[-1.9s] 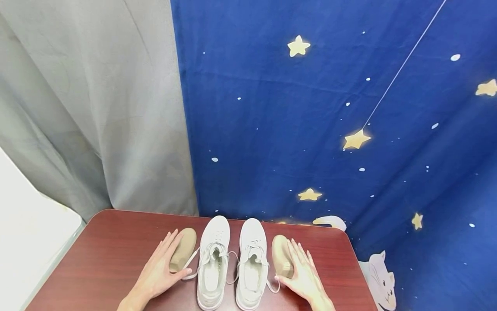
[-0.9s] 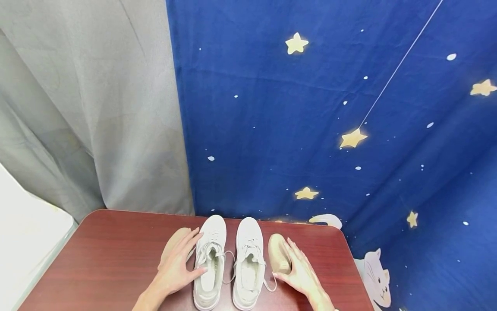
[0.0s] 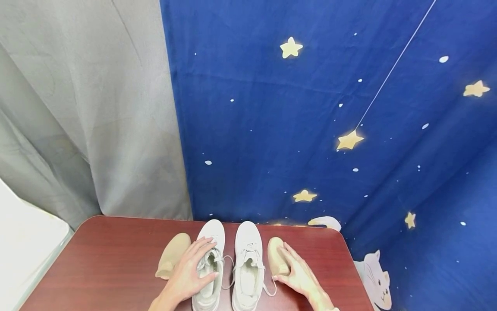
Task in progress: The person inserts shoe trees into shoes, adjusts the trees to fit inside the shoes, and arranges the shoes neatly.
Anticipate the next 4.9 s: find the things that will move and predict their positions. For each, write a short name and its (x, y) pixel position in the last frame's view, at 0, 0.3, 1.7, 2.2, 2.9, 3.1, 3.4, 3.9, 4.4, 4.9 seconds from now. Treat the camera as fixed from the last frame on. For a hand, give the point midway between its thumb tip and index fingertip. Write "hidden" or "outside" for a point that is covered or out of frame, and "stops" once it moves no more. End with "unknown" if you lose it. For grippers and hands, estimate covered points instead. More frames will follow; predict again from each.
beige shoe tree: (277, 258) (277, 258) (277, 258) (279, 260) (278, 264) (278, 265) (278, 266) (277, 268) (276, 272) (274, 276)
left hand: (211, 260) (215, 261) (225, 263) (228, 265) (233, 268) (234, 268) (234, 268) (236, 268) stops
right hand: (272, 263) (272, 264) (274, 266) (275, 267) (275, 273) (275, 273) (275, 274) (274, 277) (274, 281) (274, 285)

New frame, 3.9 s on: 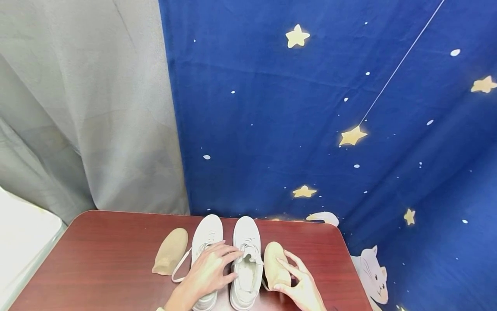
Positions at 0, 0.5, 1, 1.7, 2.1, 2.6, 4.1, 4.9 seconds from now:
beige shoe tree: (276, 265) (275, 269) (274, 273) (270, 282) (268, 285) (262, 289) (254, 286) (253, 283)
right hand: (273, 274) (273, 278) (273, 282) (270, 290) (269, 292) (264, 294) (252, 291) (250, 285)

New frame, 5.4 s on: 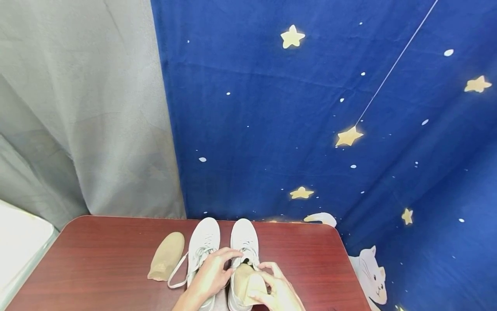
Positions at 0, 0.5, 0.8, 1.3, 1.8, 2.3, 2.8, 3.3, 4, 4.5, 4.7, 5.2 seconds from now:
beige shoe tree: (250, 285) (249, 284) (250, 284) (250, 283) (249, 281) (248, 280) (248, 277) (248, 275) (248, 273) stops
right hand: (247, 286) (244, 282) (246, 284) (246, 284) (249, 281) (249, 279) (246, 276) (246, 274) (245, 272) stops

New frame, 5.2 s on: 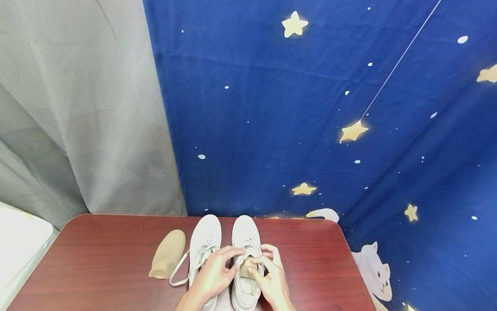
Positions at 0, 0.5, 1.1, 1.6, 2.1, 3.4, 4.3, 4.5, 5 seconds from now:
left hand: (237, 260) (237, 262) (231, 268) (220, 273) (208, 274) (188, 267) (178, 267) (176, 267) (173, 270)
right hand: (246, 267) (245, 267) (249, 262) (246, 261) (243, 259) (220, 263) (211, 261) stops

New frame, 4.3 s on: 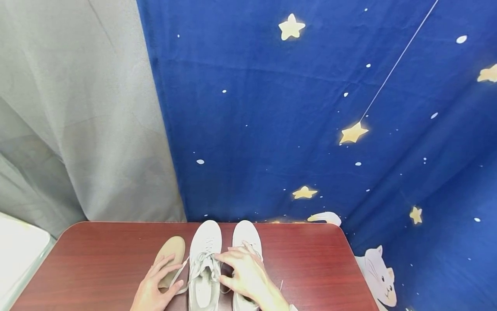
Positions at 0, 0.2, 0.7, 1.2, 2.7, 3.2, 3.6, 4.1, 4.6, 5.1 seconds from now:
left hand: (177, 275) (176, 275) (173, 278) (167, 277) (167, 273) stops

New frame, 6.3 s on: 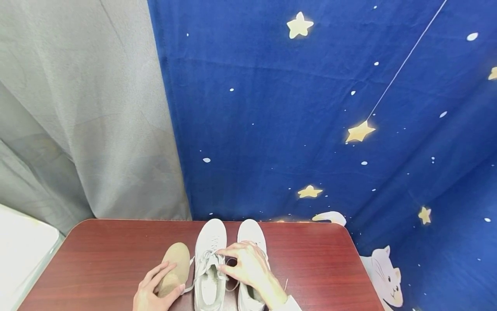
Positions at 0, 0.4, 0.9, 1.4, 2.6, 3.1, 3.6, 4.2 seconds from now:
beige shoe tree: (173, 270) (172, 271) (176, 272) (179, 274) (182, 280) (185, 284) (191, 289) (199, 293)
left hand: (175, 275) (173, 278) (175, 281) (178, 283) (180, 289) (183, 295) (186, 305) (192, 309)

